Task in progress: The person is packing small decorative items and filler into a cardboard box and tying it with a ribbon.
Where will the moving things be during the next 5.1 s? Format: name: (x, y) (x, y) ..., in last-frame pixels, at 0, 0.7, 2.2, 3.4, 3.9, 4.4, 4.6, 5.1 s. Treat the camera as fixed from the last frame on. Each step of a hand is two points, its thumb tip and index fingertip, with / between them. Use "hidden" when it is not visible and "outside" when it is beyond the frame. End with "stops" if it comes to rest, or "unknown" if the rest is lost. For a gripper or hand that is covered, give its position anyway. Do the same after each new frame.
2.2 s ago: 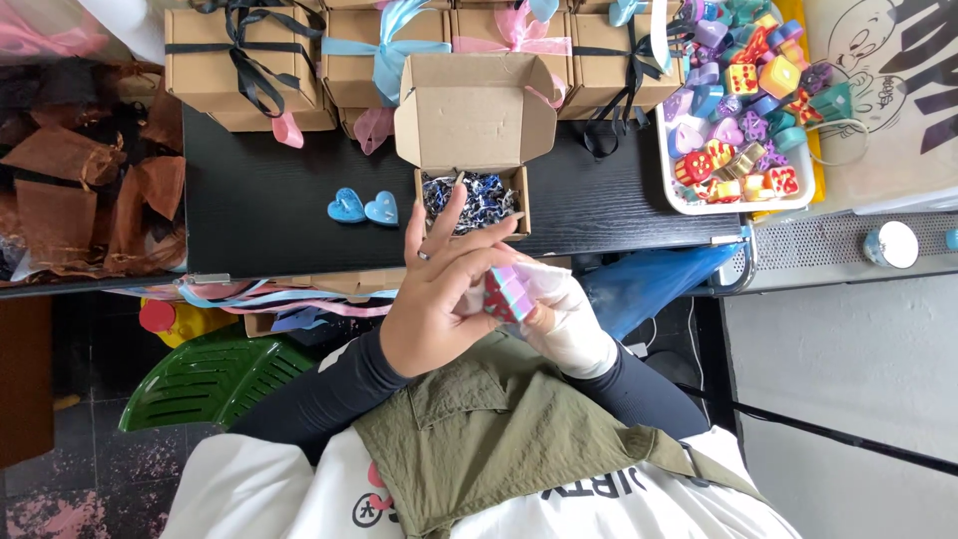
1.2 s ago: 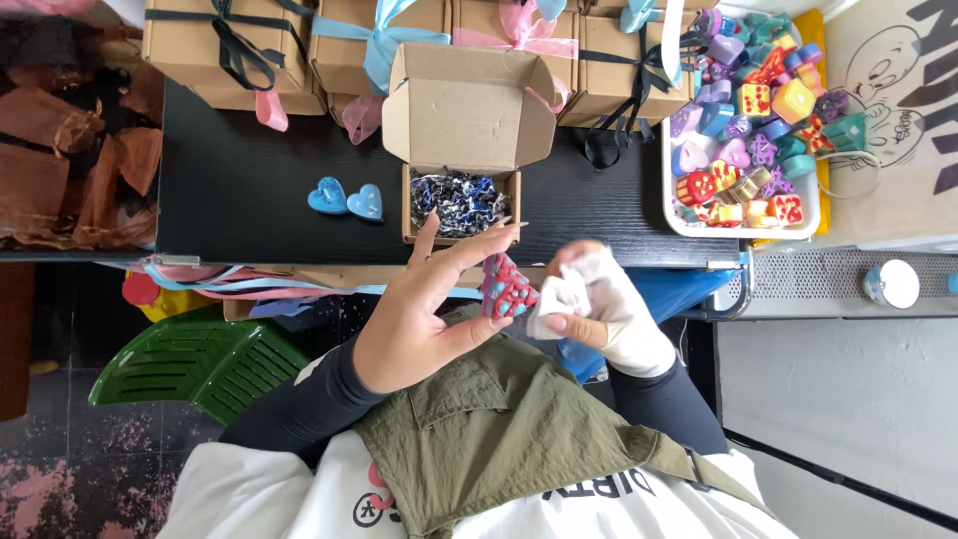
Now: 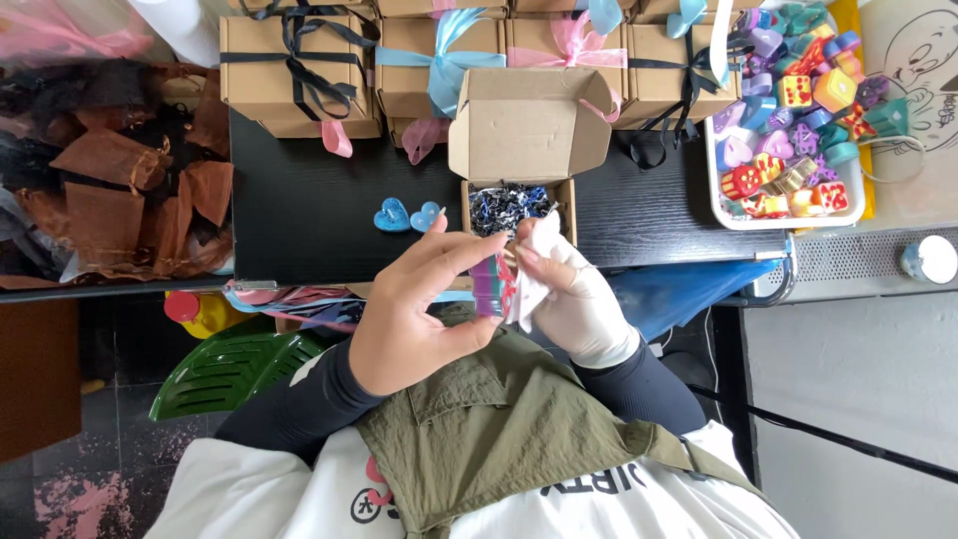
red dotted tree-shaped ornament: (491, 284) (460, 263) (357, 233) stops
white wiping tissue: (536, 269) (654, 206) (688, 188) stops
black organza pouch: hidden hidden hidden hidden hidden (143, 113) (161, 122) (149, 125)
left hand: (490, 317)/(499, 240) (458, 290)/(463, 211) (355, 257)/(356, 210) (207, 188)/(215, 205) (191, 152)/(169, 149) (103, 120)/(110, 102) (118, 136)/(114, 107) (105, 132)/(62, 126)
right hand: (534, 256)/(525, 232) (630, 237)/(623, 224) (604, 201)/(611, 191) (592, 197)/(600, 189) stops

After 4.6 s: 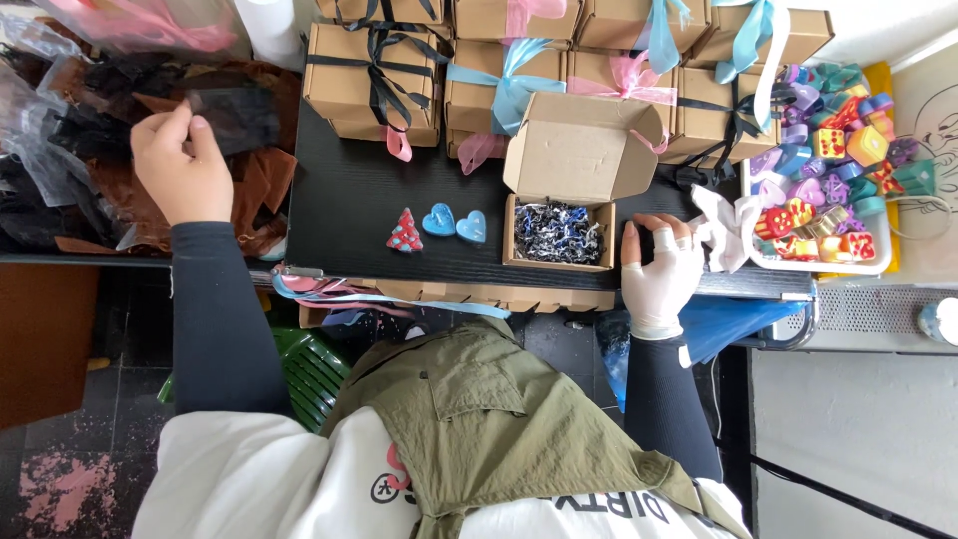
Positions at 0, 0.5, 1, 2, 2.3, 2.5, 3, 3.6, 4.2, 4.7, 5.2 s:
black organza pouch: (232, 117) (221, 119) (182, 170) hidden hidden hidden hidden (260, 329) (389, 333) (427, 350) (440, 352)
sheer gray organza pouch: hidden hidden hidden hidden hidden hidden (9, 111) (342, 231) (524, 256) (554, 279) (531, 358)
sheer gray organza pouch: hidden hidden hidden hidden hidden hidden outside (280, 248) (400, 269) (442, 302) (464, 339)
left hand: (192, 126)/(192, 99) (181, 122)/(145, 113) (151, 136)/(136, 110) (106, 167)/(87, 158) (12, 141)/(10, 143) (62, 131)/(55, 134) outside (271, 219)/(289, 200) (398, 244)/(397, 246) (443, 272)/(454, 244) (490, 300)/(498, 315)
right hand: (631, 227)/(639, 223) (631, 227)/(639, 221) (532, 287)/(534, 294) (393, 292)/(391, 280) (391, 295)/(390, 280) (389, 296)/(388, 279) (391, 295)/(389, 276) (440, 287)/(430, 281) (543, 282)/(555, 230) (574, 306)/(587, 254) (639, 320)/(557, 267)

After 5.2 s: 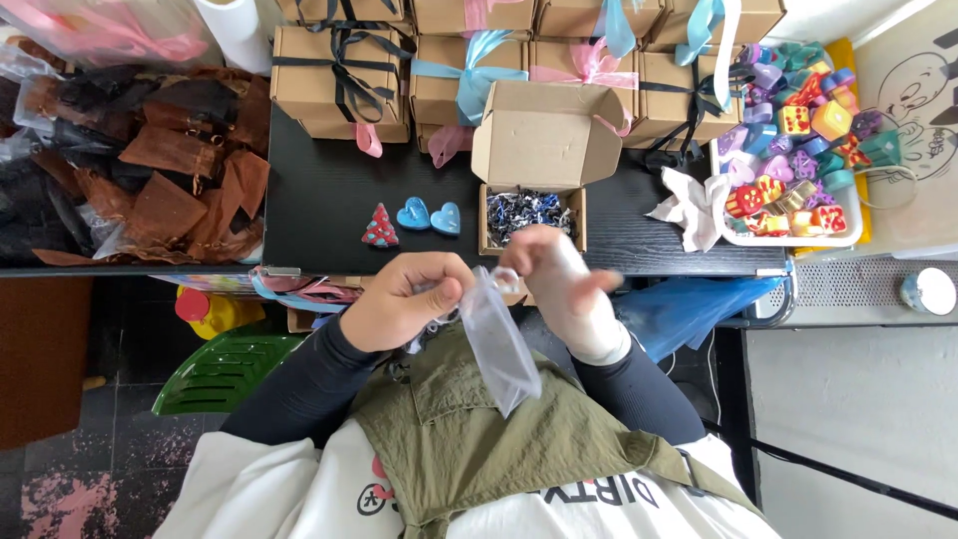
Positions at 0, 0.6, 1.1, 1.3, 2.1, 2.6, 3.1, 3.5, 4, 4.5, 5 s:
blue heart ornament: (446, 219) (446, 219) (446, 219) (454, 222) (490, 235) (512, 284) (483, 289) (496, 301) (495, 325) (515, 334) (553, 311)
black organza pouch: (407, 341) (422, 343) hidden hidden hidden hidden hidden hidden hidden (467, 344) hidden
sheer gray organza pouch: (498, 341) (471, 348) (446, 316) (395, 270) (418, 274) (466, 284) (480, 288) (505, 289) (501, 314) (513, 330) (558, 304)
left hand: (454, 286)/(465, 301) (451, 277)/(470, 263) (464, 362)/(476, 334) (418, 311)/(418, 283) (422, 284)/(415, 257) (447, 292)/(450, 265) (501, 319)/(492, 278) (516, 322)/(492, 266) (484, 281)/(504, 305) (464, 249)/(500, 275) (542, 348)/(560, 305)
right hand: (594, 294)/(516, 249) (504, 336)/(528, 324) (459, 320)/(476, 288) (421, 245)/(411, 197) (480, 236)/(481, 213) (497, 317)/(515, 263) (476, 350)/(504, 285) (500, 334)/(523, 311) (528, 360)/(550, 332) (581, 427)/(616, 414) (642, 296)/(658, 286)

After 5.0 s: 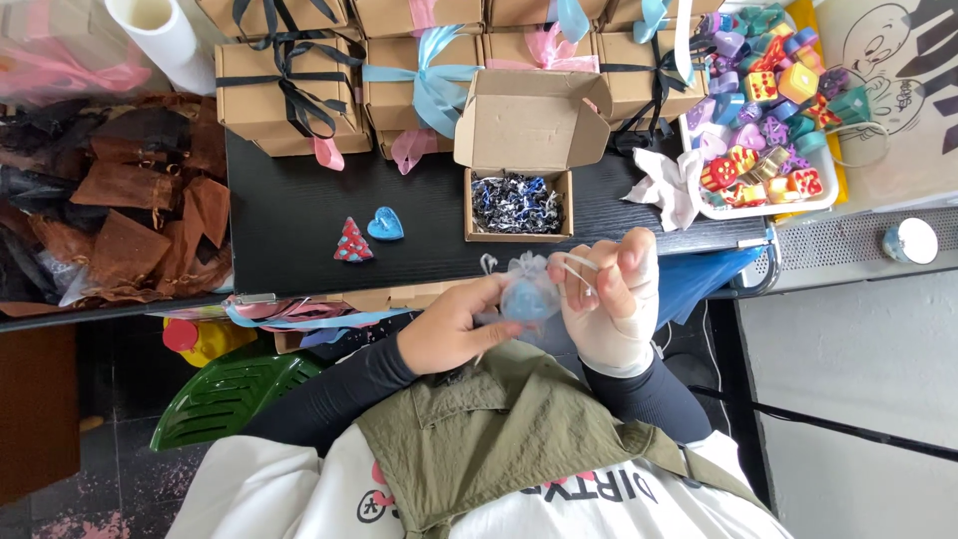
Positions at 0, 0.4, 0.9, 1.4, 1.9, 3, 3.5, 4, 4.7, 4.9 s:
blue heart ornament: (525, 301) (511, 285) (502, 201) (483, 213) (477, 217) (456, 218) stops
blue heart ornament: (385, 225) (385, 225) (385, 225) (385, 225) (385, 225) (489, 266) (472, 317) (470, 312) (497, 318) (495, 308)
sheer gray organza pouch: (527, 293) (513, 281) (503, 192) (484, 204) (475, 210) (459, 213) stops
sheer gray organza pouch: hidden hidden hidden hidden hidden hidden (427, 278) (438, 284) (455, 282) (456, 281)
left hand: (519, 339)/(533, 294) (502, 302)/(512, 285) (482, 253)/(485, 241) (480, 267)/(482, 258) (464, 257)/(447, 236) (490, 312)/(480, 224) (395, 239)/(422, 219) (404, 247)/(429, 222) (445, 276)/(447, 259) (440, 275)/(442, 254)
right hand: (609, 277)/(625, 265) (513, 308)/(522, 261) (505, 187)/(525, 185) (492, 196)/(520, 202) (483, 213)/(509, 190) (498, 285)/(475, 230) (474, 357)/(448, 306) (471, 342)/(449, 295) (502, 338)/(473, 297) (500, 320)/(472, 285)

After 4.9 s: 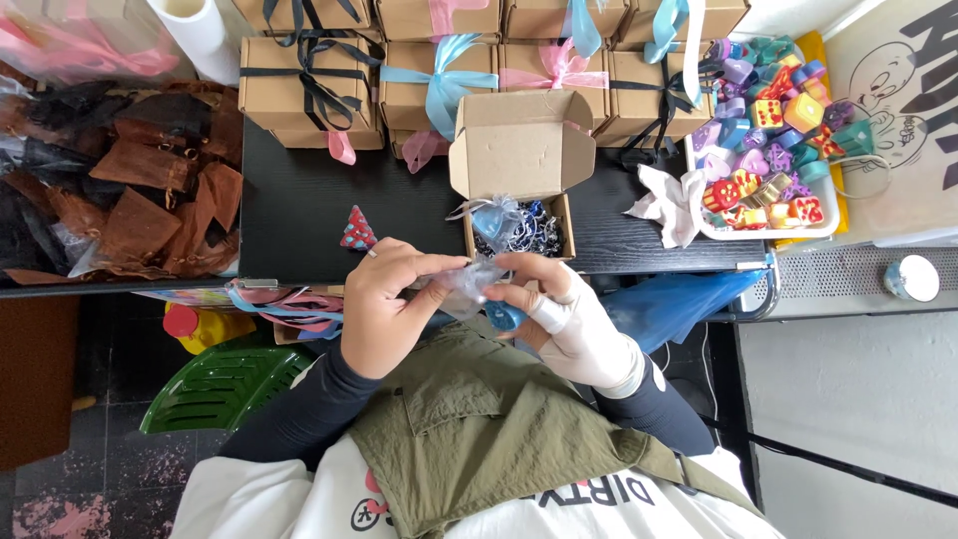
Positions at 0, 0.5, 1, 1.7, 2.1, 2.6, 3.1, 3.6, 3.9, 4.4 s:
blue heart ornament: (503, 314) (504, 330) (512, 351) (522, 338) (527, 305) (488, 312) (457, 302) (482, 338) (490, 337) (498, 341)
sheer gray organza pouch: (469, 284) (451, 331) (449, 345) (467, 344) (464, 302) (462, 301) (455, 297) (487, 323) (493, 324) (503, 335)
left hand: (454, 277)/(457, 257) (418, 293)/(474, 268) (436, 303)/(438, 324) (440, 359)/(513, 346) (478, 335)/(479, 305) (465, 320)/(459, 291) (490, 323)/(466, 284) (485, 307)/(487, 309) (490, 285)/(508, 296) (447, 257)/(481, 261)
right hand: (509, 327)/(484, 290) (502, 356)/(482, 311) (520, 379)/(491, 338) (522, 367)/(498, 325) (523, 346)/(514, 294) (481, 343)/(496, 293) (474, 333)/(476, 296) (511, 318)/(518, 309) (519, 323)/(519, 313) (596, 368)/(596, 373)

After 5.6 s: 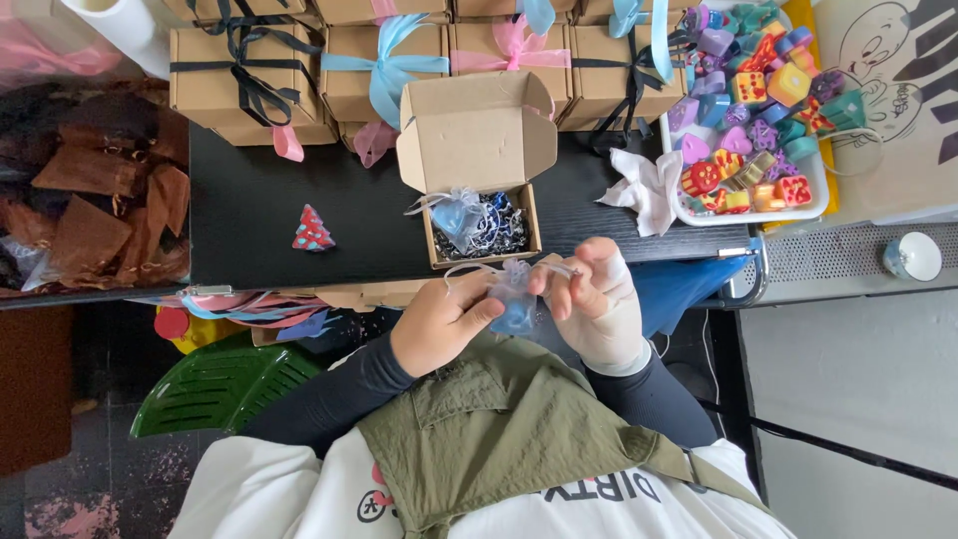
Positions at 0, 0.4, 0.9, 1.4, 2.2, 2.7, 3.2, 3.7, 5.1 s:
red dotted tree-shaped ornament: (311, 231) (311, 231) (311, 231) (311, 231) (310, 223) (485, 281) (496, 322) (495, 310) (538, 287)
blue heart ornament: (513, 313) (506, 285) (523, 203) (519, 191) (498, 200) stops
black organza pouch: hidden hidden hidden hidden hidden hidden (416, 273) (460, 275) (478, 309)
sheer gray organza pouch: (513, 302) (502, 273) (516, 200) (511, 189) (496, 197) stops
left hand: (502, 305)/(508, 301) (483, 268)/(495, 277) (476, 278)/(453, 271) (453, 267)/(449, 259) (342, 232)/(291, 214) (512, 320)/(485, 249) (311, 221)/(358, 174) (358, 225)/(395, 224) (480, 326)/(481, 291)
right hand: (588, 285)/(586, 256) (514, 306)/(535, 238) (518, 218)/(532, 188) (511, 206)/(527, 191) (547, 251)/(562, 258) (505, 291)/(476, 244) (497, 345)/(484, 322) (492, 331)/(485, 304) (554, 310)/(542, 279)

